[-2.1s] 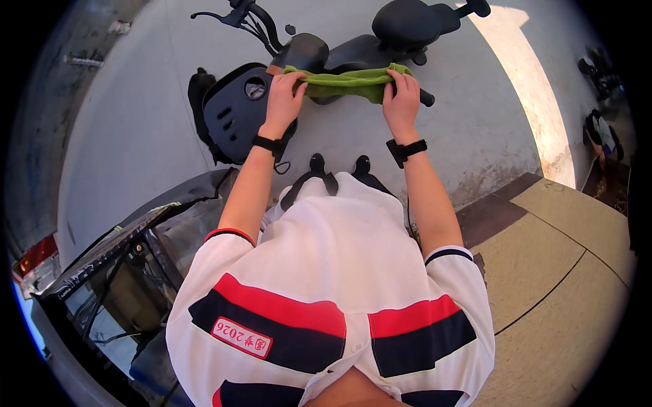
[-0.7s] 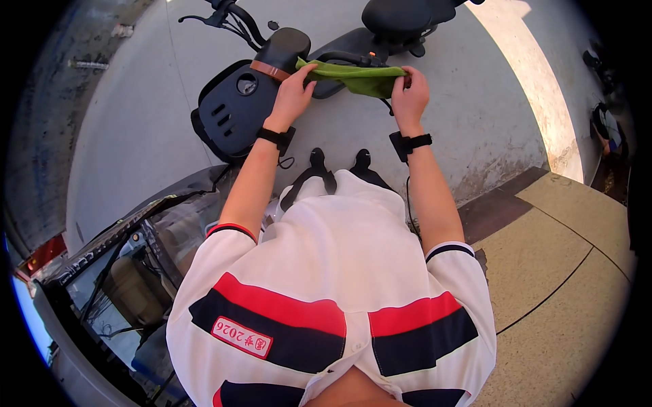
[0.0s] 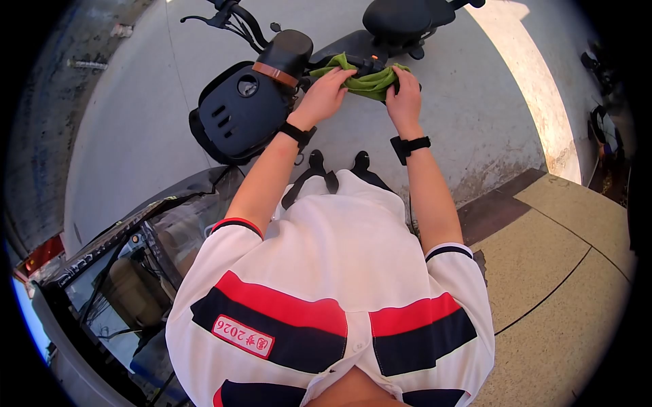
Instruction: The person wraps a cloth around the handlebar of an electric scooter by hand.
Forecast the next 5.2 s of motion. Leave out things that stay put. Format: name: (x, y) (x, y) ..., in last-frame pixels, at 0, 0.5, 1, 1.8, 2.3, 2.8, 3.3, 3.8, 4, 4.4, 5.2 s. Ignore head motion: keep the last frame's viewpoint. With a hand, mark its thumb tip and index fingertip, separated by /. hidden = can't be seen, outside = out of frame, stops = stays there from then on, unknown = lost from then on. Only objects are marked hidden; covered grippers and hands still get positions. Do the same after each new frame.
green cloth: (365, 81) (364, 82) (335, 75) (308, 77) (342, 76) (376, 77) (360, 82) (309, 91) (298, 89) (271, 86) (273, 77)
left hand: (345, 90)/(355, 70) (338, 89)/(342, 68) (296, 83)/(292, 63) (273, 95)/(262, 74) (315, 90)/(308, 69) (347, 88)/(343, 68) (343, 99)/(334, 74) (275, 111)/(257, 95) (268, 114)/(251, 99) (234, 114)/(231, 107) (245, 81)/(242, 75)
right hand: (393, 84)/(393, 68) (390, 83)/(390, 67) (379, 76)/(376, 63) (339, 65)/(336, 56) (363, 63)/(369, 61) (400, 63)/(404, 58) (382, 71)/(380, 59) (337, 67)/(331, 60) (324, 67)/(318, 60) (291, 68)/(287, 49) (292, 62)/(288, 55)

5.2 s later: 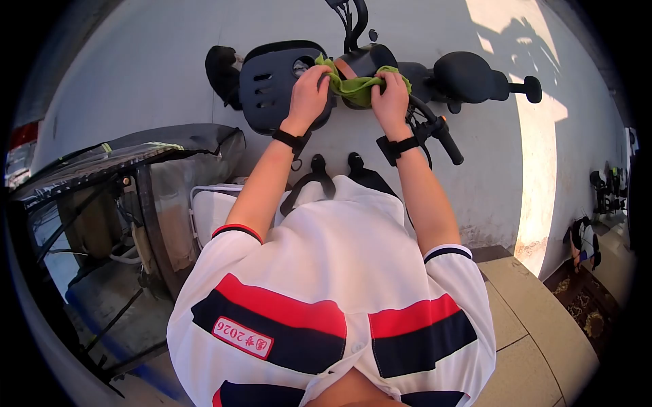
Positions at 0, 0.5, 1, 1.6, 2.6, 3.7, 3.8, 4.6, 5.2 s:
green cloth: (356, 88) (394, 103) (394, 98) (437, 134) (433, 140) (507, 263) (493, 271) (407, 190) (432, 139)
left hand: (328, 76)/(328, 68) (381, 103)/(390, 88) (367, 86)/(368, 62) (394, 110)/(397, 104) (407, 105)/(410, 101) outside outside (182, 262)/(234, 241) (399, 104)/(407, 96)
right hand: (377, 83)/(378, 75) (431, 125)/(436, 118) (429, 114)/(432, 107) (469, 144)/(474, 143) (467, 157)/(470, 152) (490, 193)/(504, 191) (480, 200)/(495, 197) (434, 158)/(444, 151) (469, 151)/(471, 146)

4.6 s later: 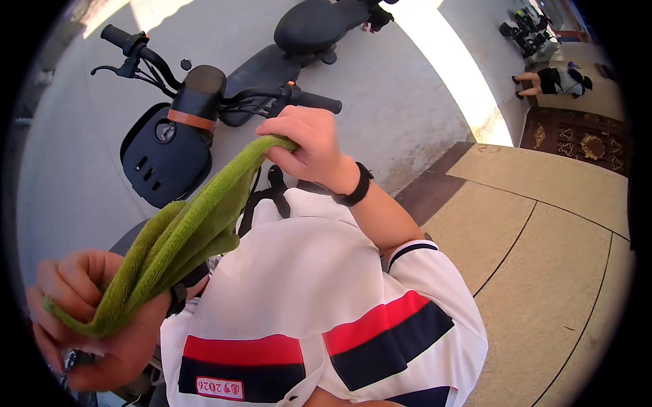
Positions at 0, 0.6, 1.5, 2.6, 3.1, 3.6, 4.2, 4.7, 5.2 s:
green cloth: (188, 234) (289, 113) (307, 105) (252, 107) (264, 107) (248, 119) (247, 111) (235, 96) (240, 96)
left hand: (75, 375)/(76, 360) (233, 109)/(234, 96) (300, 93)/(298, 82) (196, 100)/(194, 92) (205, 108)/(201, 99) (185, 140)/(180, 136) (180, 99)/(181, 93) (199, 73)/(193, 61) (204, 74)/(193, 62)
right hand: (263, 145)/(261, 133) (338, 93)/(337, 87) (322, 106)/(317, 90) (295, 105)/(297, 88) (308, 104)/(309, 88) (288, 104)/(289, 82) (289, 98)/(289, 82) (270, 94)/(273, 79) (274, 91)/(274, 78)

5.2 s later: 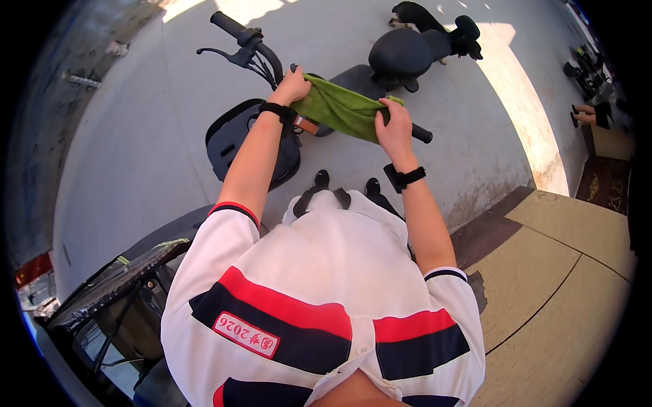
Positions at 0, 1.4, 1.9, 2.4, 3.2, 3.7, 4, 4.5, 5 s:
green cloth: (344, 109) (401, 144) (388, 140) (388, 134) (392, 131) (386, 126) (394, 133) (411, 137) (388, 127)
left hand: (309, 81)/(298, 68) (352, 140)/(351, 134) (335, 130)/(338, 124) (358, 105)/(359, 98) (378, 132)/(391, 121) (379, 129)/(380, 109) (390, 125)/(381, 101) (394, 129)/(402, 113) (364, 114)/(369, 102)
right hand: (379, 112)/(381, 101) (436, 143)/(440, 138) (411, 135)/(416, 122) (409, 136)/(414, 118) (412, 128)/(415, 120) (402, 117)/(399, 112) (421, 136)/(421, 130) (449, 137)/(455, 133) (404, 132)/(402, 117)

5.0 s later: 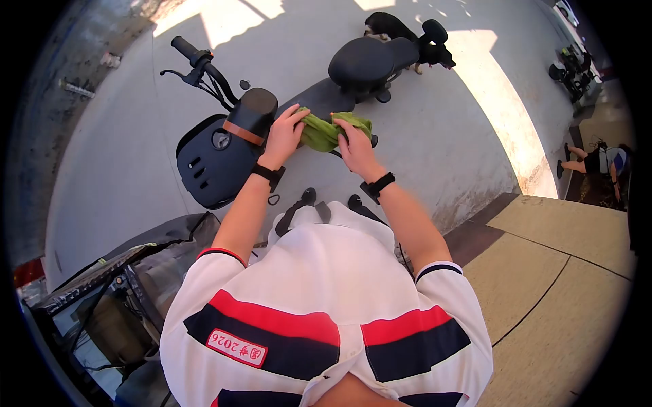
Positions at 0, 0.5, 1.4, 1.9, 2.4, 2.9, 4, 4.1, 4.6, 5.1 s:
green cloth: (325, 132) (332, 131) (341, 135) (346, 137) (359, 134) (319, 128) (317, 132) (313, 133) (329, 141) (318, 150)
left hand: (301, 122)/(306, 110) (320, 128)/(329, 114) (322, 132)/(328, 125) (318, 140)/(324, 135) (340, 136)/(346, 124) (292, 129)/(293, 119) (288, 126)/(288, 117) (282, 127)/(282, 119) (305, 143)/(308, 134) (299, 151)/(302, 143)
right hand: (341, 136)/(337, 121) (349, 140)/(353, 121) (367, 144)/(370, 120) (384, 136)/(383, 126) (400, 130)/(403, 117) (339, 130)/(339, 114) (346, 133)/(348, 128) (340, 133)/(343, 129) (352, 152)/(358, 148) (335, 161)/(336, 150)

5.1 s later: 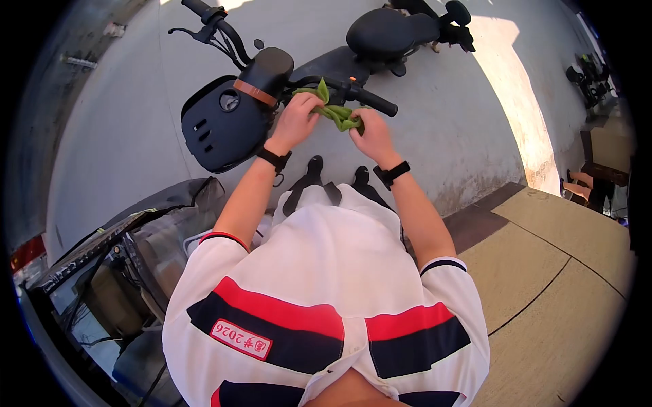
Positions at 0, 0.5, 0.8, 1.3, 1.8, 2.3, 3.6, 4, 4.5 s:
green cloth: (335, 114) (326, 108) (330, 110) (295, 97) (283, 103) (262, 105) (281, 97) (357, 104) (346, 103)
left hand: (315, 114)/(319, 106) (300, 107)/(304, 96) (307, 105)/(314, 94) (271, 99)/(270, 87) (251, 105)/(246, 95) (225, 105)/(223, 95) (265, 93)/(274, 80) (323, 99)/(326, 90) (307, 94)/(305, 89)
right hand: (353, 127)/(355, 116) (342, 118)/(346, 102) (341, 118)/(347, 104) (321, 104)/(322, 92) (319, 108)/(323, 101) (299, 102)/(301, 96) (297, 88)/(297, 77) (399, 108)/(409, 103) (376, 106)/(381, 94)

